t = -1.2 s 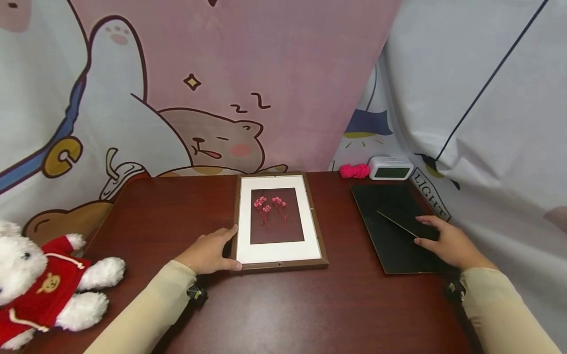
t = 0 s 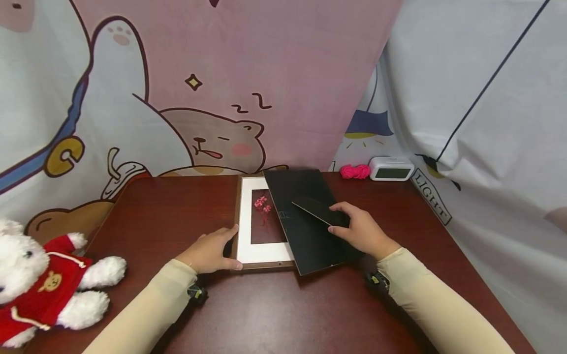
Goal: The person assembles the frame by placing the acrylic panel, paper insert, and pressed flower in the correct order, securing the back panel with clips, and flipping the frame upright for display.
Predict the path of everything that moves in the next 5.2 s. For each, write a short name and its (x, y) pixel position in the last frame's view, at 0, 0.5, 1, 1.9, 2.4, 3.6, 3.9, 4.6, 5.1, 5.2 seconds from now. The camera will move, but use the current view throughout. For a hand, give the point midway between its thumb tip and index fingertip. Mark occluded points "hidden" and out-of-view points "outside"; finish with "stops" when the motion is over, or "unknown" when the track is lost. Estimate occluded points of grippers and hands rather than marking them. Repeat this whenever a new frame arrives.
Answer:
black back panel with stand: (311, 219) (291, 221) (290, 222) (294, 221) (293, 221) (277, 214) stops
right hand: (336, 219) (314, 220) (310, 221) (334, 216) (333, 213) (315, 218) (315, 219) (313, 224) (302, 238) (299, 243)

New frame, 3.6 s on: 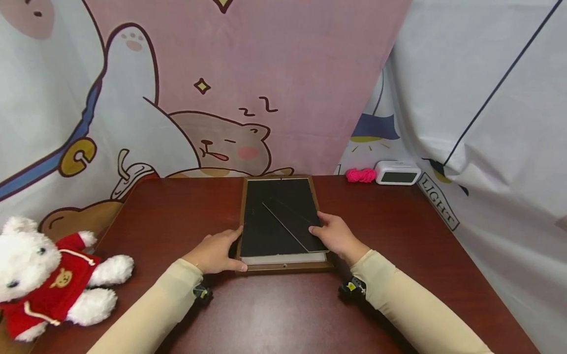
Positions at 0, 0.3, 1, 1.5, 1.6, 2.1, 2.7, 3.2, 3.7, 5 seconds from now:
right hand: (320, 220) (320, 222) (318, 226) (307, 240) (303, 245) (306, 246) (322, 240) (331, 255) (331, 256) (333, 263)

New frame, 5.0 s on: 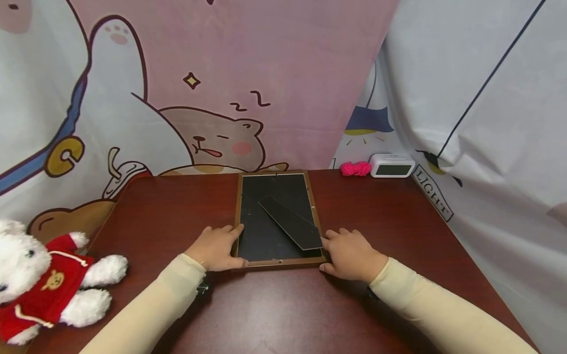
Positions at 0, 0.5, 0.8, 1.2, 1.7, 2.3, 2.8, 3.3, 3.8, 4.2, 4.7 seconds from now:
left hand: (250, 245) (251, 246) (251, 249) (247, 238) (243, 212) (245, 205) stops
right hand: (328, 257) (327, 254) (327, 257) (326, 228) (318, 200) stops

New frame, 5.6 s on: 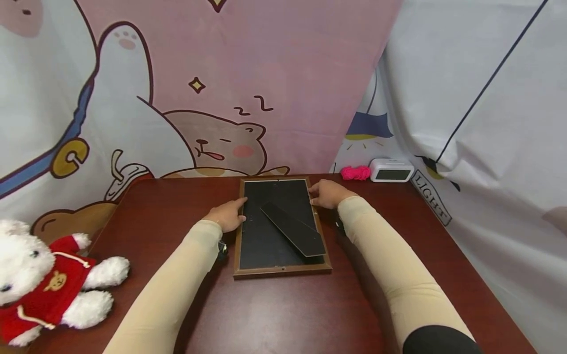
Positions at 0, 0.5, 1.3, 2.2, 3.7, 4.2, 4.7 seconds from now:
wooden picture frame with white mat and pressed flowers: (280, 224) (280, 224) (280, 224) (280, 224) (280, 225) (275, 217) (262, 201)
black back panel with stand: (280, 223) (280, 223) (280, 223) (280, 223) (280, 224) (275, 216) (263, 200)
right hand: (314, 196) (293, 186) (285, 187) (285, 188) (315, 220) (316, 215) (307, 199)

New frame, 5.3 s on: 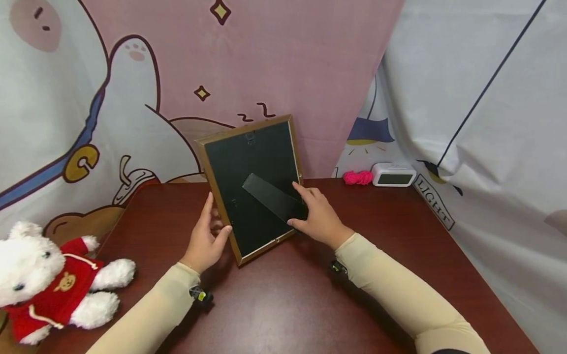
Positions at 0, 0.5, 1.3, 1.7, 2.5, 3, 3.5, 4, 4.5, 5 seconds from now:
wooden picture frame with white mat and pressed flowers: (255, 192) (254, 188) (260, 180) (266, 182) (272, 187) (273, 187) (277, 190) (278, 202) (281, 205) (277, 208)
black back panel with stand: (258, 192) (260, 190) (269, 193) (282, 200) (301, 211) hidden hidden hidden hidden hidden
left hand: (227, 211) (233, 217) (248, 224) (256, 227) (265, 230) (265, 228) (277, 235) (293, 248) (246, 208) (235, 205)
right hand: (297, 203) (298, 212) (306, 210) (310, 212) (314, 216) (312, 215) (312, 215) (328, 201) (333, 188) (332, 185)

